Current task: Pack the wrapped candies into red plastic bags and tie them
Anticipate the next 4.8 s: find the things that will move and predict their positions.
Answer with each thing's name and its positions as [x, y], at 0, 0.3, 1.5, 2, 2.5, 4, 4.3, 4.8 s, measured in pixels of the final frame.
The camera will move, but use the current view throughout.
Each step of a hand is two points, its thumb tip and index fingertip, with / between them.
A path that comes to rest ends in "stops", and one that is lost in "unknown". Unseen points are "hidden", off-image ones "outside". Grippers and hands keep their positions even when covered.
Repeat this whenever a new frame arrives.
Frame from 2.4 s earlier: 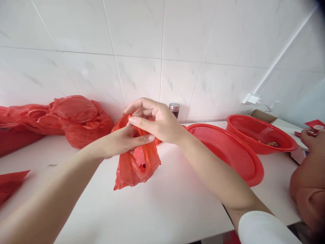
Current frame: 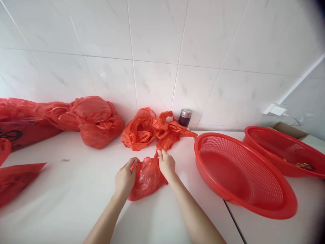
red plastic bag: [147, 178] [149, 176] [155, 173] [147, 175] [146, 176] [146, 178] [146, 178] [151, 176]
left hand: [134, 162]/[138, 162] [140, 162]/[141, 160] [151, 170]/[147, 156] [143, 165]/[145, 160] [141, 167]/[143, 161] [139, 172]/[142, 166] [137, 171]/[136, 162] [143, 188]/[150, 182]
right hand: [160, 151]/[158, 155] [159, 156]/[158, 157] [173, 145]/[166, 143] [152, 162]/[151, 166] [155, 166]/[152, 156] [151, 169]/[148, 169] [157, 170]/[153, 166] [161, 152]/[159, 157]

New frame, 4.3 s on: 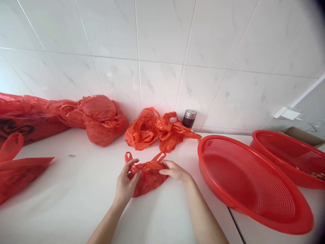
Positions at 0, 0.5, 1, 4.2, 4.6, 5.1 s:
red plastic colander basket: [252, 183] [252, 183] [252, 183] [252, 183] [244, 177] [242, 152]
left hand: [138, 170]/[138, 161] [144, 187]/[151, 182] [136, 178]/[138, 167] unknown
right hand: [158, 170]/[154, 166] [163, 152]/[161, 157] [162, 154]/[161, 161] [281, 163]/[282, 155] [263, 167]/[261, 157] [231, 172]/[219, 161]

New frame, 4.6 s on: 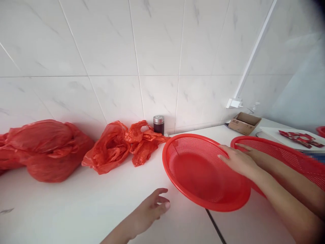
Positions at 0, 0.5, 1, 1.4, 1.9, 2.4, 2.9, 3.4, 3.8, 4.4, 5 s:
red plastic bag: [139, 134] [137, 132] [133, 164] [130, 200] [127, 208] [127, 211] [132, 204] [126, 209] [130, 205] [125, 210] [131, 225]
red plastic colander basket: [205, 171] [194, 150] [239, 144] stops
left hand: [165, 198]/[167, 190] [138, 141]/[135, 138] [113, 173]/[113, 169] [109, 210]/[106, 202] [99, 217]/[104, 216] [116, 219]/[119, 216] [94, 221]/[106, 210] [80, 220]/[90, 207] [98, 212]/[98, 206] [116, 215]/[118, 210] [102, 228]/[109, 213]
right hand: [219, 156]/[218, 147] [194, 170]/[184, 162] [171, 172]/[168, 164] [146, 183]/[146, 186] [141, 187]/[144, 175] [140, 187]/[144, 184] [134, 208]/[130, 202] [157, 196]/[154, 195] [135, 203]/[131, 202] [143, 215]/[134, 198] [129, 207]/[128, 199]

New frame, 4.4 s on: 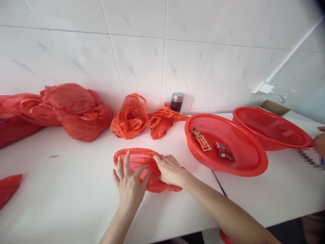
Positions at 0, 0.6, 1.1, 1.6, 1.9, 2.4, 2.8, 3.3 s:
red plastic bag: [146, 169] [155, 180] [156, 187] [153, 184] [152, 182] [153, 182] [156, 180] [178, 192]
bunch of wrapped candies: [213, 146] [213, 146] [213, 146] [213, 146] [213, 146] [213, 146] [213, 146] [207, 143]
left hand: [144, 171]/[144, 168] [134, 178]/[136, 169] [135, 190]/[135, 173] [129, 174]/[126, 166] [118, 172]/[119, 170] [149, 178]/[152, 175] [122, 181]/[138, 172] [150, 182]/[154, 167]
right hand: [164, 174]/[155, 162] [157, 166]/[155, 161] [163, 164]/[150, 153] [162, 197]/[150, 170] [167, 198]/[151, 175] [164, 198]/[150, 179] [181, 190]/[170, 180] [194, 139]/[194, 128]

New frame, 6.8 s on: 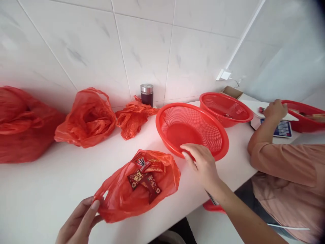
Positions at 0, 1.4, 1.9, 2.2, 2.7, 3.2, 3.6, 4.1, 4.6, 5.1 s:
red plastic bag: [140, 186] [111, 209] [82, 234] outside outside [66, 196] [68, 205] [100, 188] [100, 186] [102, 178]
bunch of wrapped candies: [146, 175] [146, 175] [109, 215] [99, 221] [67, 239] hidden hidden hidden hidden hidden
left hand: [96, 201]/[100, 202] [43, 230]/[54, 200] unknown
right hand: [187, 155]/[180, 151] [168, 183]/[150, 179] [156, 143]/[146, 127] [152, 149]/[137, 134] unknown

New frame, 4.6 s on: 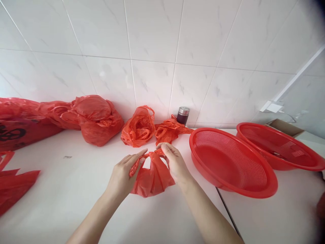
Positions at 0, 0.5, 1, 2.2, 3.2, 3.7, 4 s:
red plastic bag: [152, 176] [144, 173] [148, 177] [157, 166] [154, 176] [154, 175] [157, 177]
left hand: [142, 161]/[147, 152] [128, 163]/[133, 161] [139, 165]/[142, 165] [150, 155]/[147, 154] [145, 162]/[148, 161] [145, 160]/[149, 161] [148, 164]/[151, 166]
right hand: [163, 145]/[159, 152] [154, 154]/[157, 155] [153, 174]/[152, 163] [164, 154]/[162, 153] [162, 171]/[160, 161] [161, 167]/[162, 158] [168, 168]/[162, 160]

